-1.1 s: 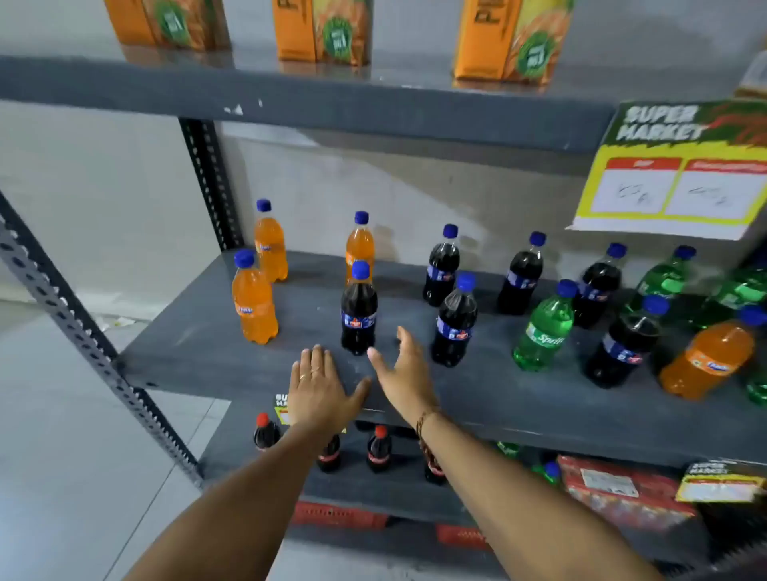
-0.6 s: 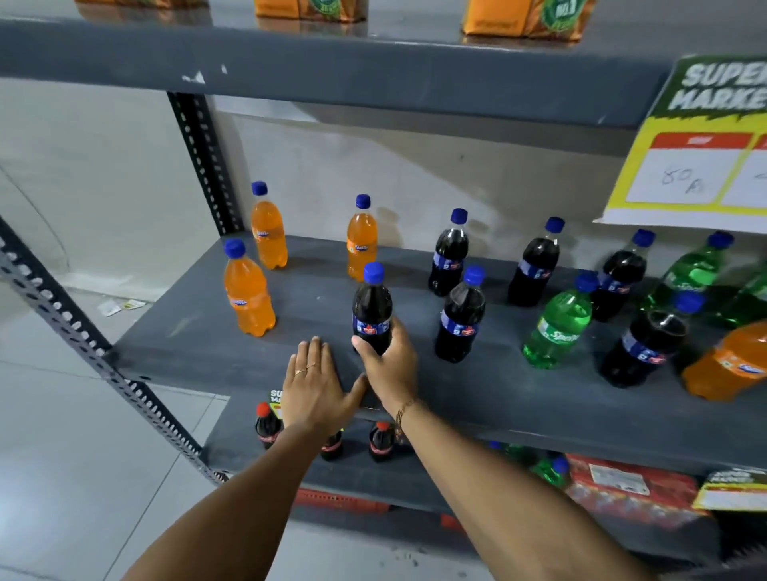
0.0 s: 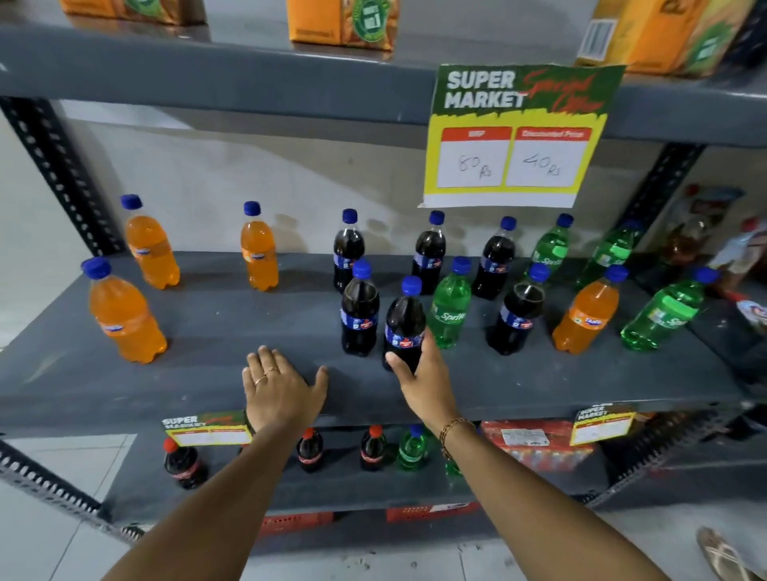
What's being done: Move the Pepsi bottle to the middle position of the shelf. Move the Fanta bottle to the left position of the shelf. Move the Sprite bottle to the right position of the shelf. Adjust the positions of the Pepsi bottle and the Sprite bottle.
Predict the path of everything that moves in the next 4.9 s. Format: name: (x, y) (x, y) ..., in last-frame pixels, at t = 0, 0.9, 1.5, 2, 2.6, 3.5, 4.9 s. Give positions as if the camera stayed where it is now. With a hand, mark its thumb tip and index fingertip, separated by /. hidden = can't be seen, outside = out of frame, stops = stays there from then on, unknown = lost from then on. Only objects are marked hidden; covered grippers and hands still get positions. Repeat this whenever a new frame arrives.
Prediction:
Pepsi bottle with blue cap: (405, 328) (404, 329) (404, 329) (404, 329) (404, 329) (404, 329) (450, 308)
orange Fanta bottle: (588, 313) (590, 322) (354, 391) (252, 311) stops
green Sprite bottle: (451, 305) (451, 305) (451, 305) (451, 305) (451, 305) (577, 340) (604, 309)
left hand: (321, 364)/(269, 345) (335, 357)/(284, 347) (235, 368)/(221, 362) (228, 377)/(217, 349) (327, 394)/(310, 392) (361, 374)/(314, 343) (381, 354)/(331, 339)
right hand: (384, 352)/(406, 324) (554, 342)/(598, 333) (321, 392)/(373, 368) (227, 335)/(267, 315) (426, 345)/(444, 347) (538, 349)/(580, 344) (432, 338)/(451, 312)

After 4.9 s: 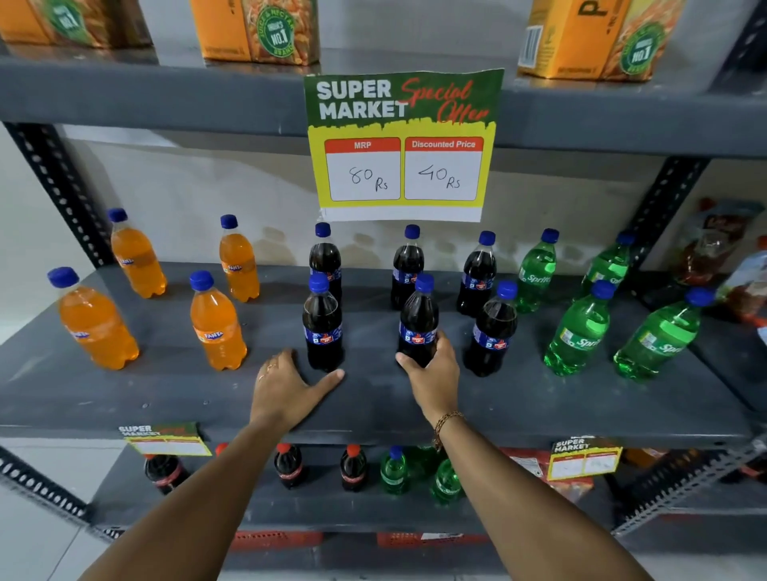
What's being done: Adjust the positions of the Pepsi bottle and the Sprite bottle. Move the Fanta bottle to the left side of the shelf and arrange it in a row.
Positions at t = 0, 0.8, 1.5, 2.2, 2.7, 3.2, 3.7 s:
left hand: (343, 369)/(298, 353) (349, 357)/(310, 350) (498, 370)/(477, 333) (471, 383)/(449, 349) (252, 369)/(239, 364) (122, 348)/(103, 335) (130, 351)/(88, 329)
right hand: (399, 355)/(423, 329) (417, 359)/(456, 343) (550, 353)/(590, 345) (552, 374)/(586, 367) (285, 384)/(296, 373) (203, 354)/(227, 336) (196, 359)/(247, 330)

